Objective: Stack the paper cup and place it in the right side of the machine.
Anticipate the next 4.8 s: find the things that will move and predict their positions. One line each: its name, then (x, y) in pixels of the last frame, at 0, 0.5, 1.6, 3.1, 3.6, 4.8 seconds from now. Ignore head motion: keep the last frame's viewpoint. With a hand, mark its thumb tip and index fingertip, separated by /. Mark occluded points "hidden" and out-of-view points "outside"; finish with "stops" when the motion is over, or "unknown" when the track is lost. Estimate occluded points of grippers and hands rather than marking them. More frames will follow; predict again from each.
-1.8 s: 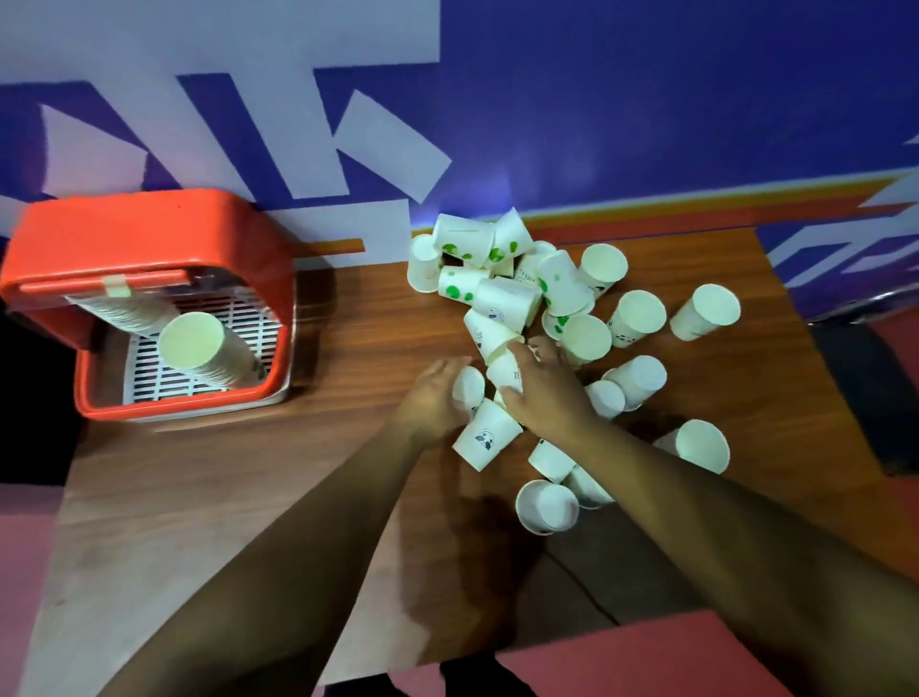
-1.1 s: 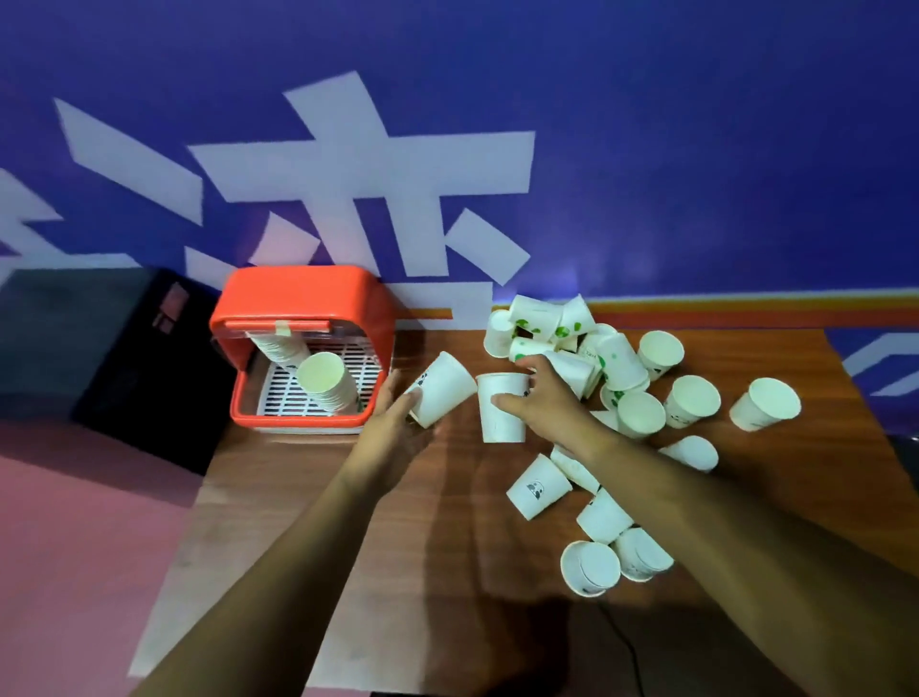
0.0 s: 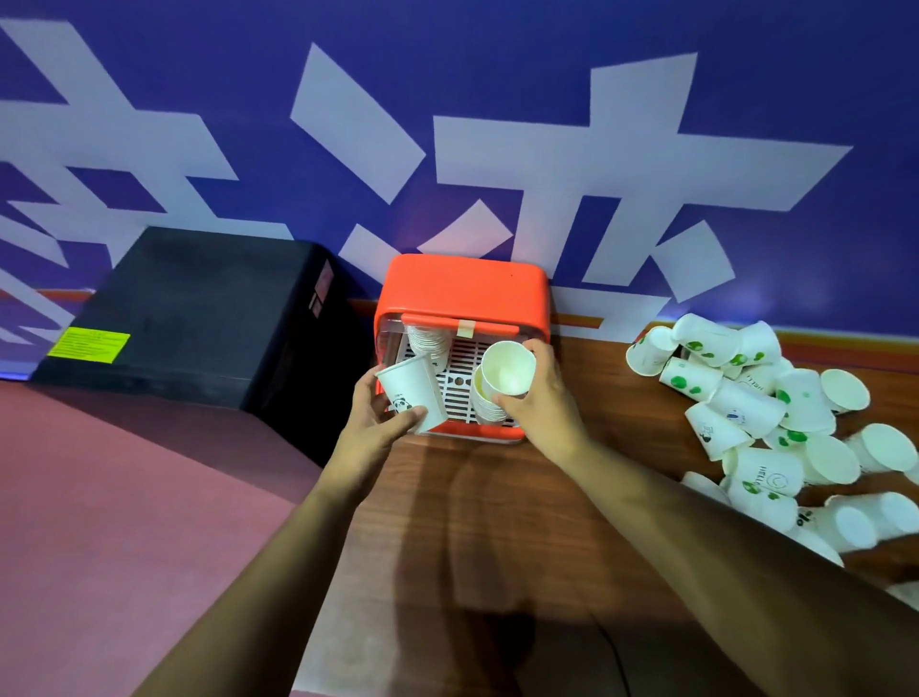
white paper cup with panda print: (412, 394) (467, 364) (498, 380) hidden hidden hidden
white paper cup with panda print: (704, 487) (704, 487) (704, 487) (677, 508) (626, 483) (487, 369)
paper cup with small green print: (762, 504) (762, 504) (762, 504) (762, 504) (710, 521) (593, 382)
left hand: (425, 414)/(397, 370) (475, 399)/(449, 335) (494, 400)/(485, 359) (696, 497)/(681, 507) (656, 494)/(618, 449) (511, 394)/(485, 349)
right hand: (491, 398)/(521, 348) (495, 355)/(498, 335) (509, 394)/(519, 359) (735, 508)/(715, 496) (711, 529)/(730, 500) (596, 384)/(618, 367)

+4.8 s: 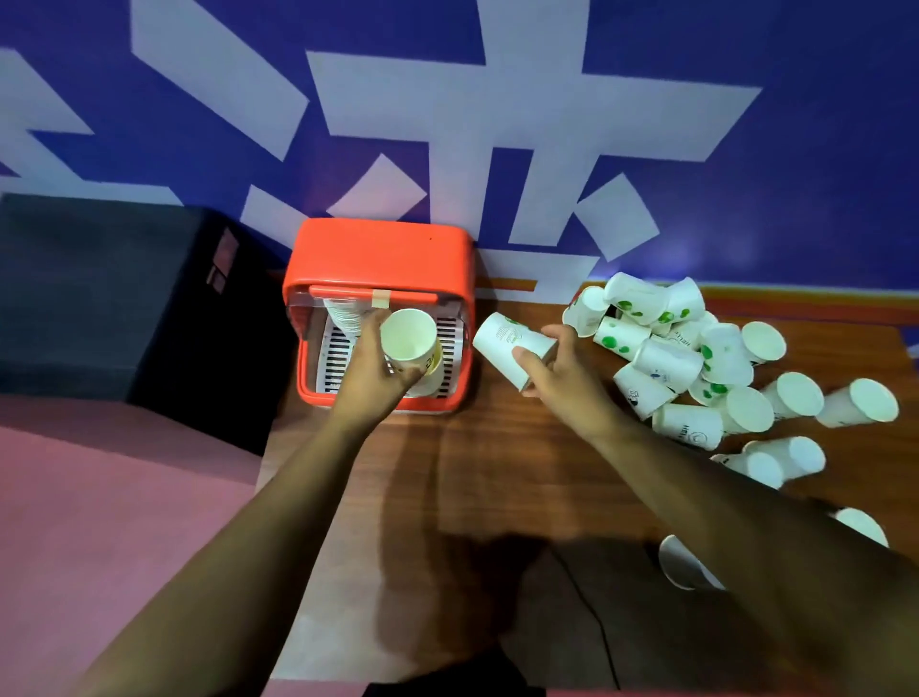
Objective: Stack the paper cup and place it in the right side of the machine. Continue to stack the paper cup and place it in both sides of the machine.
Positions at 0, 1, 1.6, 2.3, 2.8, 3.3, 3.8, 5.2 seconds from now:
paper cup with small green print: (513, 349) (426, 355) hidden hidden hidden hidden hidden hidden
stack of nested paper cups: (424, 371) (424, 371) (422, 345) (420, 325) stops
paper cup with green leaves: (584, 310) (584, 310) (584, 310) (584, 310) (584, 310) (584, 310) (582, 311) (276, 373)
paper cup with green leaves: (636, 297) (636, 297) (636, 297) (636, 297) (636, 297) (636, 297) (620, 291) (376, 373)
left hand: (429, 366)/(400, 320) (401, 361)/(415, 349) (400, 359)/(407, 335) (404, 320)/(403, 320) (464, 379)/(467, 376) (581, 317)/(561, 289) (602, 311)/(581, 293) (280, 403)/(246, 346)
right hand: (514, 351)/(539, 332) (414, 374)/(440, 321) (419, 374)/(434, 346) (419, 330)/(432, 323) (547, 364)/(556, 346) (625, 320)/(633, 302) (636, 315)/(645, 286) (367, 375)/(395, 346)

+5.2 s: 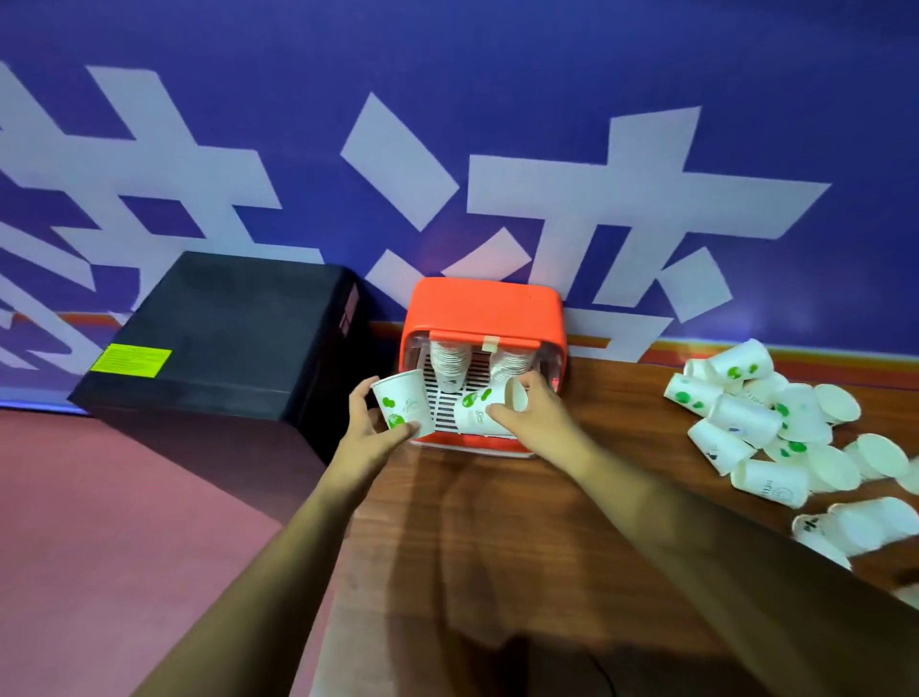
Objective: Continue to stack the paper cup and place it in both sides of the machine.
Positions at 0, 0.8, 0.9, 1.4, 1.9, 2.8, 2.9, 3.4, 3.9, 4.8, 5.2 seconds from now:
paper cup with green leaves: (405, 404) (441, 396) (444, 403) (436, 406) (433, 416) hidden hidden hidden hidden hidden hidden
paper cup with green leaves: (488, 410) (504, 403) (504, 402) (484, 392) (443, 406) (442, 401) (442, 403) (442, 403) (442, 403) (442, 403) hidden
white paper cup with faint print: (745, 420) (745, 420) (745, 420) (745, 420) (745, 420) (745, 420) (745, 420) (745, 420) (746, 423) (619, 400) (449, 392)
white paper cup with dark lettering: (829, 469) (829, 469) (829, 469) (829, 469) (829, 469) (829, 469) (829, 469) (829, 469) (818, 468) (719, 403) (542, 392)
left hand: (421, 427)/(385, 379) (448, 416)/(437, 380) (443, 425)/(438, 386) (436, 419)/(419, 389) (421, 385)/(436, 398) (440, 419)/(440, 410) (475, 429)/(475, 423) (722, 457)/(710, 440) (752, 437)/(754, 401) (630, 415)/(608, 380) (460, 406)/(436, 375)
right hand: (489, 408)/(509, 385) (497, 408)/(519, 378) (498, 408)/(521, 374) (478, 406)/(501, 363) (432, 419)/(446, 373) (518, 428)/(534, 405) (571, 434)/(587, 413) (840, 494)/(863, 479) (822, 492)/(844, 449) (718, 421)/(742, 381) (536, 410)/(555, 377)

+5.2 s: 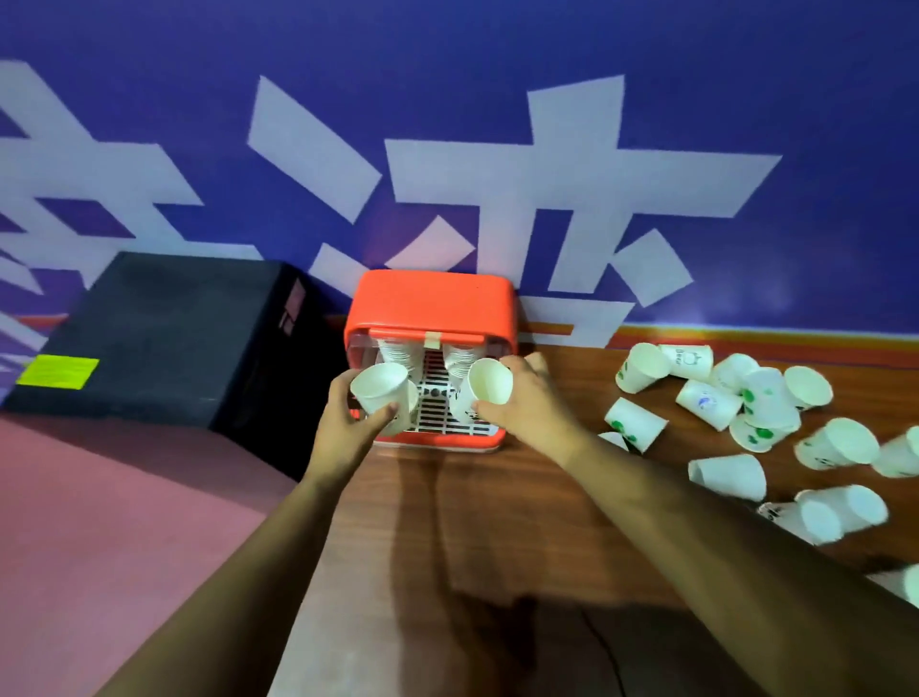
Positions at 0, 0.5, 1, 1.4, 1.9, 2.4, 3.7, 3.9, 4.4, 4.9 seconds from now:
white paper cup with dark lettering: (482, 389) (443, 373) (402, 395) (394, 400) (390, 399) (390, 399) hidden hidden hidden hidden
white paper cup with panda print: (613, 443) (613, 443) (613, 443) (613, 443) (613, 443) (538, 451) (366, 400) (375, 388) (397, 397) (382, 403)
paper cup with round green spots: (635, 424) (635, 424) (635, 424) (635, 424) (635, 424) (575, 451) (481, 403) (473, 400) (445, 391) (399, 396)
left hand: (395, 408)/(370, 375) (395, 412)/(382, 381) (373, 391)/(385, 393) (374, 402)/(384, 392) (370, 432)/(375, 434) (523, 452)/(508, 429) (373, 408)/(341, 389) (383, 403)/(361, 374) (409, 421)/(389, 374) (365, 388)/(375, 387)
right hand: (472, 410)/(496, 373) (435, 397)/(462, 359) (389, 417)/(413, 371) (383, 427)/(405, 387) (461, 426)/(468, 410) (565, 462)/(590, 443) (471, 420)/(490, 397) (456, 420)/(493, 382) (430, 405)/(461, 364) (381, 418)/(403, 371)

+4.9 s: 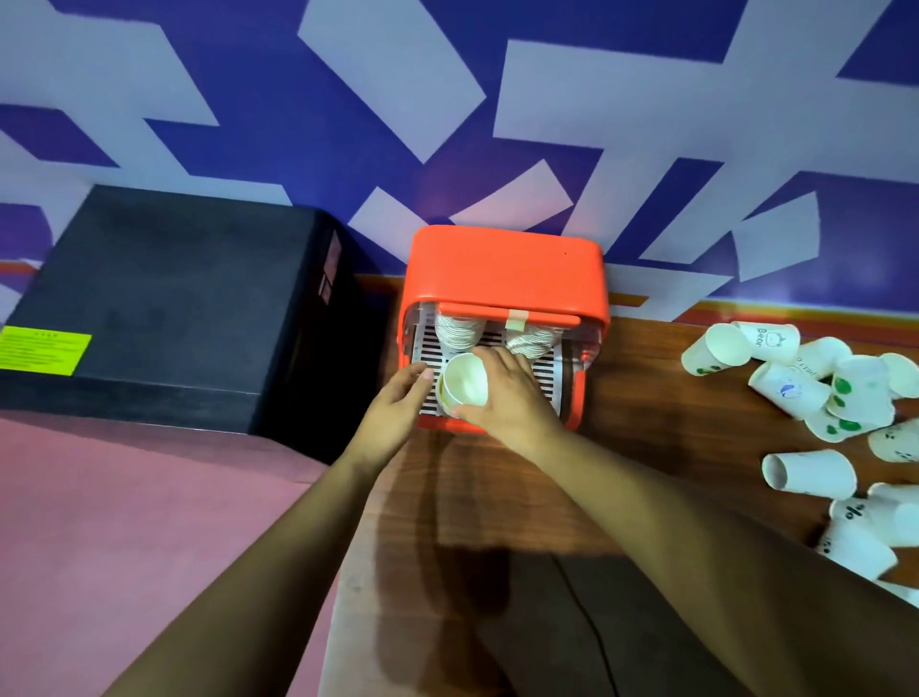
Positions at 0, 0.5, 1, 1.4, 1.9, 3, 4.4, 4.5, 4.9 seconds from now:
white paper cup with black print: (856, 548) (856, 548) (856, 548) (860, 555) (865, 565) (809, 422) (455, 365) (455, 369) (457, 379)
white paper cup with HELLO smiley: (908, 605) (908, 605) (908, 605) (908, 605) (899, 608) (907, 446) (538, 389) (538, 389) (510, 378)
left hand: (429, 373)/(435, 369) (433, 385)/(439, 371) (465, 443)/(462, 436) (703, 512)/(688, 498) (880, 581)/(831, 531) (845, 451)/(807, 420) (472, 398)/(441, 339) (471, 399)/(444, 341) (465, 393)/(439, 350)
right hand: (449, 410)/(471, 352) (449, 415)/(467, 370) (586, 443)/(601, 408) (833, 540)/(851, 511) outside outside (527, 409)/(548, 360) (523, 407)/(547, 356) (499, 409)/(514, 352)

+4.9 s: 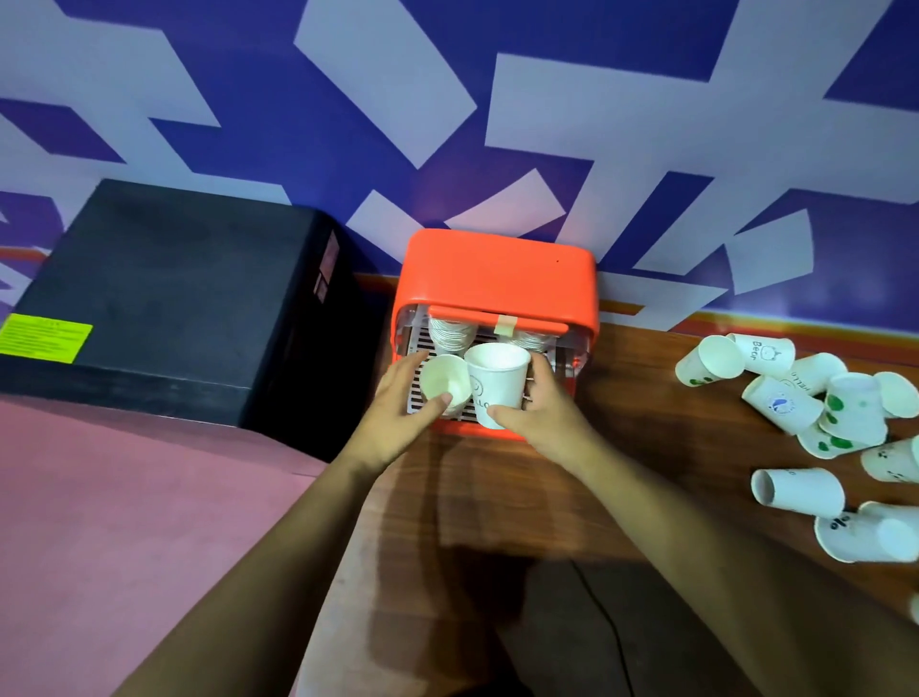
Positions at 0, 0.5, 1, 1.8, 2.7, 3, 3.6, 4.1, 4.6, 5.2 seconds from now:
white paper cup with HELLO smiley: (497, 382) (447, 366) (445, 376) (440, 383) (440, 383) (440, 383) hidden hidden hidden hidden
paper cup with green leaves: (709, 361) (709, 361) (709, 361) (709, 361) (709, 373) (671, 389) (441, 381) (444, 377) (440, 381) hidden
white paper cup with blue logo: (783, 404) (783, 404) (783, 404) (783, 404) (765, 410) (737, 410) (572, 403) (534, 380) (467, 372) (444, 379)
left hand: (451, 396)/(429, 352) (441, 388)/(429, 342) (437, 397)/(428, 351) (682, 414)/(673, 400) (727, 392)/(713, 341) (689, 410)/(664, 356) (458, 403)/(432, 345) (465, 399)/(436, 351) (421, 374)/(420, 358) (418, 375)/(428, 364)
right hand: (483, 413)/(502, 357) (441, 401)/(460, 348) (449, 400)/(461, 359) (775, 427)/(792, 403) (766, 433)/(786, 398) (735, 437)/(751, 399) (572, 417)/(591, 381) (526, 395)/(553, 351) (463, 403)/(480, 345) (434, 414)/(453, 361)

